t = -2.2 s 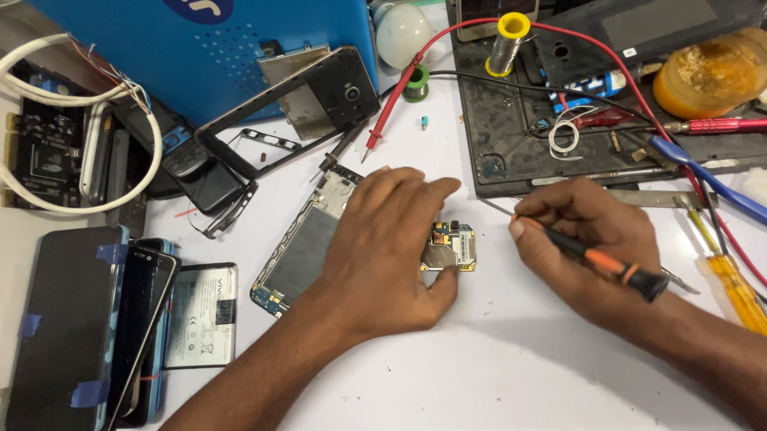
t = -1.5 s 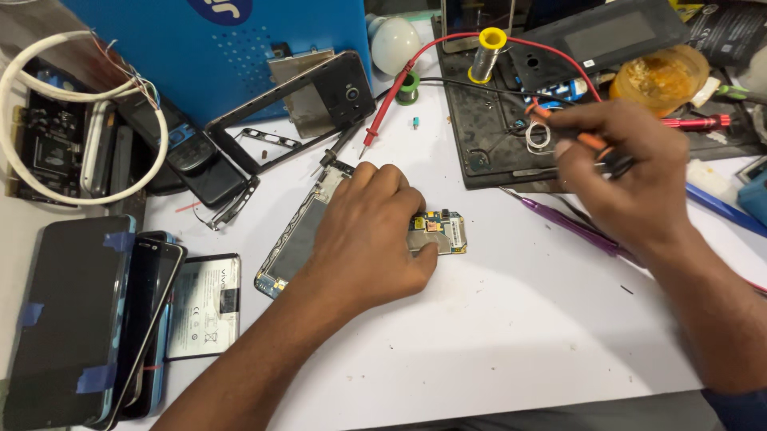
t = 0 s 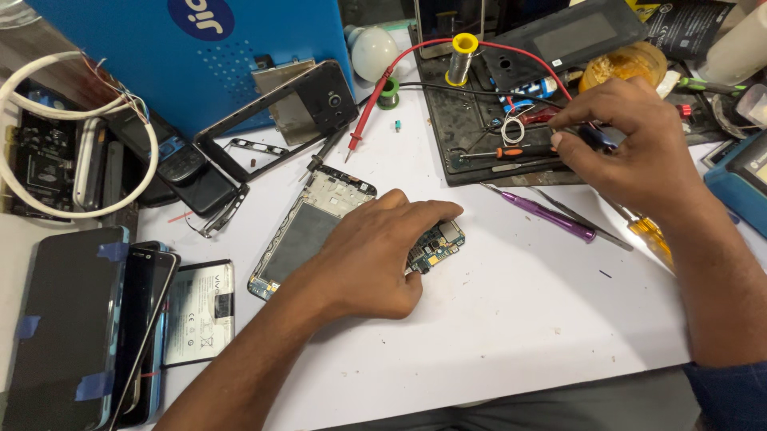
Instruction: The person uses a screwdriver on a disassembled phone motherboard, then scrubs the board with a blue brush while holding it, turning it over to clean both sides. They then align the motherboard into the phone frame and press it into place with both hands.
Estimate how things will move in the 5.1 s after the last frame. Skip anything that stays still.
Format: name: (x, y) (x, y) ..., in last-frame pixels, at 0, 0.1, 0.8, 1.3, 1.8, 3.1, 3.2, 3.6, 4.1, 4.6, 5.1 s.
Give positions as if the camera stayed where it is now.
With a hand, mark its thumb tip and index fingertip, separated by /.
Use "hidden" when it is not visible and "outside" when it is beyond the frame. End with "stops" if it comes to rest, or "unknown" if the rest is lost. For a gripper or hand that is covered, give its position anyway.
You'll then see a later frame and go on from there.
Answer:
phone motherboard: (431, 247) (429, 244) (421, 239) (420, 242) (417, 243) (410, 216) stops
blue toothbrush: (605, 139) (605, 139) (605, 139) (659, 186) (676, 148) (473, 262) (467, 274) (435, 222) (454, 262) (458, 283) (457, 272)
left hand: (398, 281)/(444, 216) (407, 275)/(448, 209) (431, 280)/(427, 193) (421, 277)/(430, 188) (421, 277)/(424, 186) (415, 249)/(404, 197) (416, 246)/(405, 193) (415, 244)/(406, 186) (415, 250)/(402, 212) (417, 245)/(395, 197) (402, 252)/(407, 180)
right hand: (560, 141)/(563, 129) (562, 134)/(567, 128) (648, 90)/(640, 81) (620, 160)/(625, 139) (656, 124)/(669, 107) (496, 326)/(481, 282) (492, 334)/(473, 295) (459, 271)/(446, 235) (473, 311)/(462, 262) (478, 330)/(461, 278) (476, 319)/(472, 263)

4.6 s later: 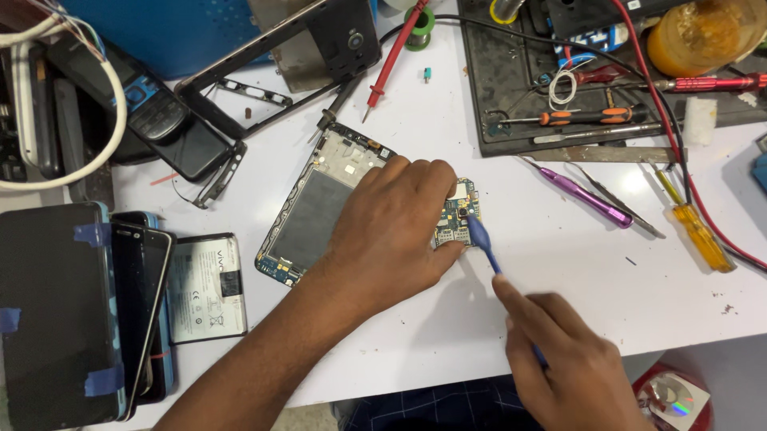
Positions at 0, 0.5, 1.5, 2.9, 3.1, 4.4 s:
phone motherboard: (454, 214) (453, 218) (462, 236) (476, 233) (477, 232) (481, 238)
blue toothbrush: (512, 304) (514, 294) (518, 306) (514, 284) (528, 322) (536, 277)
left hand: (459, 249)/(442, 199) (443, 255)/(455, 180) (460, 278)/(448, 207) (475, 266)/(442, 232) (477, 266)/(444, 232) (479, 265)/(468, 225)
right hand: (513, 331)/(500, 279) (510, 317)/(509, 261) (525, 326)/(512, 285) (515, 311)/(515, 265) (523, 341)/(525, 294) (532, 299)/(534, 254)

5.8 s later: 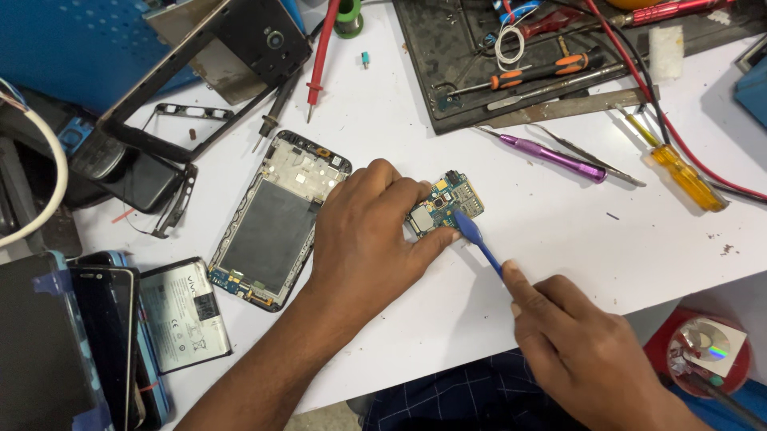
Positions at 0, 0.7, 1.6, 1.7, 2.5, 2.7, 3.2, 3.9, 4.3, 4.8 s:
phone motherboard: (443, 205) (443, 203) (444, 196) (443, 194) (438, 189) (435, 186) (431, 178) stops
blue toothbrush: (513, 289) (511, 294) (512, 264) (518, 263) (539, 264) (562, 266) (522, 258) (490, 251) (478, 231) (477, 236)
left hand: (455, 241)/(426, 196) (438, 235)/(425, 190) (449, 240)/(416, 198) (442, 232)/(430, 164) (444, 227)/(426, 138) (443, 224)/(419, 139) (441, 212)/(415, 133) stops
right hand: (517, 321)/(507, 262) (511, 323)/(503, 264) (518, 291)/(502, 242) (529, 291)/(510, 244) (557, 299)/(521, 256) (543, 297)/(552, 268) (520, 270)/(522, 252) (493, 273)/(495, 253) (476, 254)/(478, 234) (476, 255)/(475, 235)

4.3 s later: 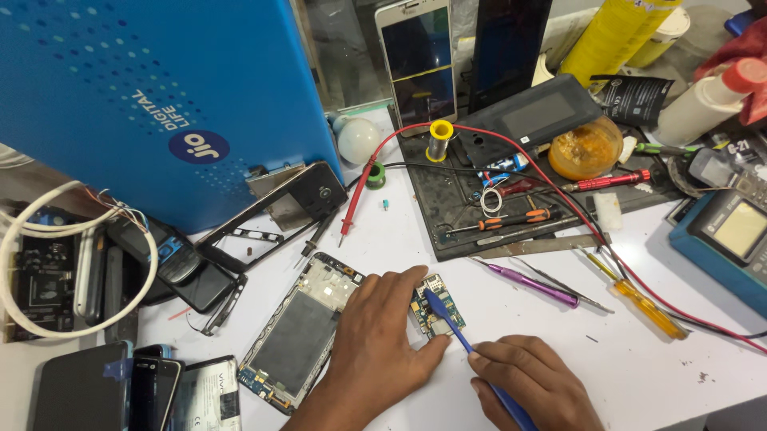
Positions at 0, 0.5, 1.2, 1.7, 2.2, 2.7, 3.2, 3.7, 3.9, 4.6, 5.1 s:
phone motherboard: (435, 306) (435, 307) (433, 310) (434, 321) (434, 323) (434, 322) (434, 321) (441, 317) stops
blue toothbrush: (479, 362) (479, 366) (506, 382) (500, 372) (494, 367) (483, 387) (476, 395) (482, 379) (475, 391) (504, 385) (516, 397)
left hand: (443, 341)/(421, 271) (443, 338)/(419, 270) (441, 343)/(417, 275) (439, 352)/(418, 282) (437, 353)/(417, 279) (440, 349)/(415, 272) (437, 351)/(414, 274) (432, 353)/(410, 275) (431, 347)/(411, 271) (436, 349)/(412, 272) (436, 351)/(412, 275)
right hand: (479, 385)/(479, 364) (479, 386)/(477, 365) (506, 404)/(501, 383) (486, 379)/(489, 357) (485, 382)/(484, 355) (471, 396)/(464, 370) (469, 404)/(461, 379) (470, 389)/(467, 371) (466, 404)/(461, 383) (488, 393)/(490, 384) (504, 398)/(506, 387)

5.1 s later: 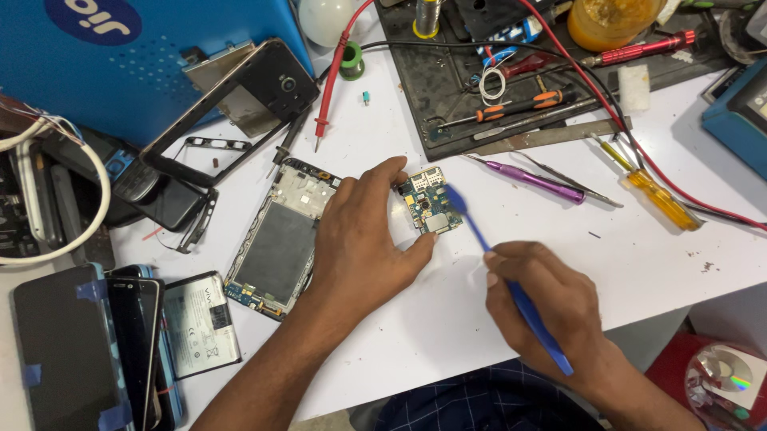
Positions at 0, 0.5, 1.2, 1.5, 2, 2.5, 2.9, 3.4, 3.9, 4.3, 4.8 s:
phone motherboard: (430, 201) (430, 202) (434, 209) (432, 211) (432, 212) (433, 208) (433, 205) (429, 208) (431, 223) stops
blue toothbrush: (506, 275) (507, 284) (506, 283) (498, 294) (507, 290) (513, 311) (524, 305) (543, 285) (536, 281) (514, 307) (483, 263)
left hand: (426, 238)/(398, 161) (428, 240)/(403, 170) (435, 245)/(425, 216) (432, 245)/(424, 216) (431, 243)/(415, 197) (432, 244)/(408, 191) (429, 236)/(403, 188) (420, 235)/(400, 181) (438, 247)/(418, 181) stops
right hand: (493, 277)/(495, 266) (496, 283)/(495, 274) (493, 276)/(500, 270) (485, 288)/(491, 282) (492, 286)/(497, 280) (504, 299)/(508, 299) (514, 297)/(512, 293) (531, 279)/(531, 266) (517, 273)/(525, 259) (496, 304)/(509, 297) (469, 272)/(473, 253)

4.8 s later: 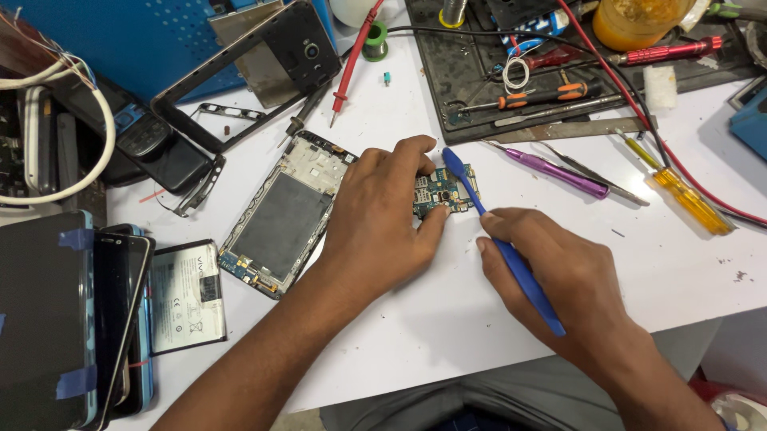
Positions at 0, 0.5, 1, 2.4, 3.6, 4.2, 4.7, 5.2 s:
blue toothbrush: (502, 241) (509, 266) (519, 243) (530, 292) (500, 284) (490, 294) (460, 255) (468, 267)
left hand: (438, 211)/(429, 146) (438, 212)/(429, 148) (438, 210)/(427, 149) (437, 211)/(428, 151) (439, 210)/(420, 144) (419, 214)/(410, 147) (417, 211)/(404, 144) (417, 213)/(405, 144)
right hand: (486, 250)/(492, 229) (490, 273)/(496, 252) (502, 247)/(509, 228) (512, 290)/(521, 275) (481, 288)/(485, 271) (472, 297)/(477, 279) (447, 262)/(450, 242) (455, 272)/(459, 255)

